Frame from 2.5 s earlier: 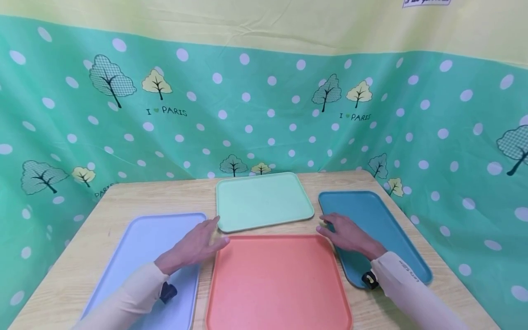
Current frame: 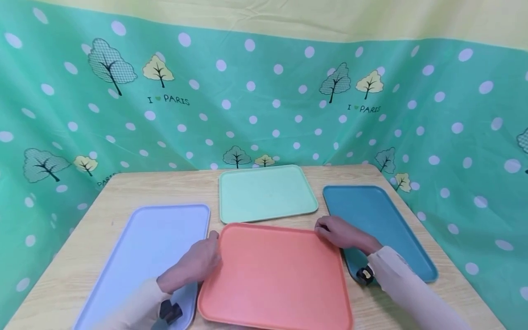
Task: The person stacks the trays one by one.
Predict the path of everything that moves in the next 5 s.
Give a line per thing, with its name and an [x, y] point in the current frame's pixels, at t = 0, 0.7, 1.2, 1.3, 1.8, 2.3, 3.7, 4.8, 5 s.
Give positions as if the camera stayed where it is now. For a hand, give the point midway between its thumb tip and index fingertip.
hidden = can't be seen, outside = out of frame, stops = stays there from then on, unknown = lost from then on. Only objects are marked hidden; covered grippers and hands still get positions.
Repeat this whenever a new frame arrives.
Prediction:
left hand: [213, 252] [221, 235] [236, 223] [238, 221] [247, 218] [257, 218] [265, 217] stops
right hand: [314, 234] [328, 251] [338, 269] [339, 273] [340, 292] [341, 313] [316, 254] stops

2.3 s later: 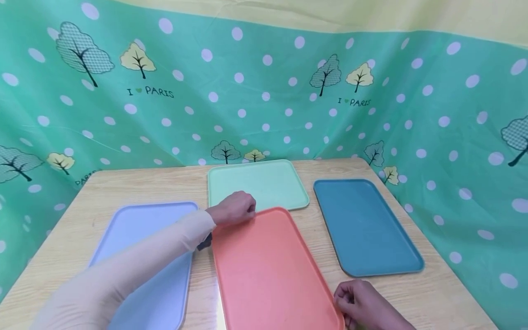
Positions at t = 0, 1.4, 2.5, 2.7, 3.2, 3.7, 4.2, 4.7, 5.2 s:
left hand: [248, 216] [256, 214] [255, 213] [255, 213] [245, 207] [220, 185] [207, 185] stops
right hand: [333, 309] [308, 250] [305, 251] [305, 251] [310, 237] [306, 208] [300, 208] stops

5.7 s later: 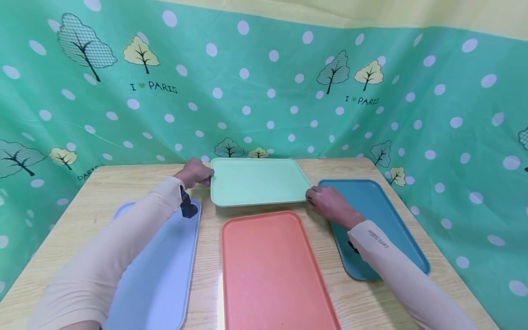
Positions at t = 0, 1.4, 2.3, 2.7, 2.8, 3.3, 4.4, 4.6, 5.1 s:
mint green tray: [260, 181] [261, 214] [262, 239] [263, 240] [263, 241] [262, 243] [262, 243] [263, 243] [263, 248]
left hand: [206, 177] [212, 188] [223, 198] [224, 199] [224, 199] [216, 201] [193, 225] [193, 226] [195, 215]
right hand: [306, 202] [296, 267] [276, 314] [277, 317] [277, 318] [280, 294] [314, 222] [311, 223] [313, 236]

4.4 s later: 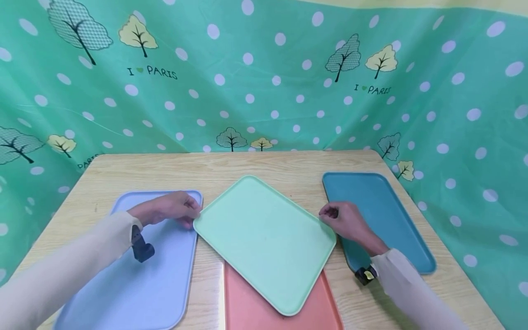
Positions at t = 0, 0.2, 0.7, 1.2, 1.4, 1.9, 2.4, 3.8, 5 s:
mint green tray: [265, 238] [265, 238] [266, 244] [273, 260] [277, 264] [279, 266] [280, 268] [272, 259] [269, 262]
left hand: [194, 219] [194, 219] [196, 208] [217, 205] [224, 208] [227, 211] [230, 211] [229, 200] [293, 189]
right hand: [319, 218] [315, 218] [317, 232] [328, 279] [332, 292] [335, 299] [334, 299] [323, 288] [377, 238]

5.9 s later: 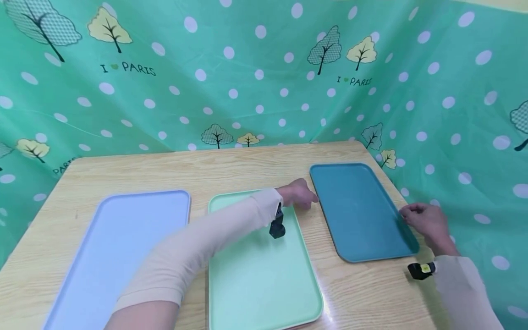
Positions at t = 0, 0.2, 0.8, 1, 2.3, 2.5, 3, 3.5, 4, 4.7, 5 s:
dark teal tray: [361, 209] [360, 209] [358, 209] [357, 209] [336, 196] [326, 194] [303, 196] [285, 203] [271, 215] [252, 231] [250, 237]
left hand: [312, 198] [313, 201] [319, 205] [318, 205] [291, 189] [280, 189] [255, 194] [235, 204] [219, 215] [195, 231] [197, 240]
right hand: [403, 213] [405, 215] [401, 220] [399, 224] [382, 207] [373, 205] [352, 204] [335, 209] [321, 217] [306, 235] [302, 242]

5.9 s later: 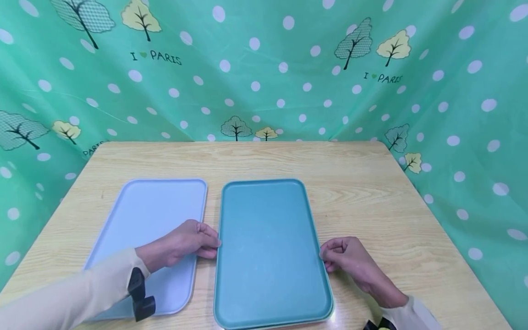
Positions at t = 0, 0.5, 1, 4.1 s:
dark teal tray: [269, 248] [270, 252] [271, 251] [268, 266]
lavender blue tray: [147, 234] [147, 234] [147, 234] [133, 244]
right hand: [319, 258] [321, 262] [322, 259] [195, 216]

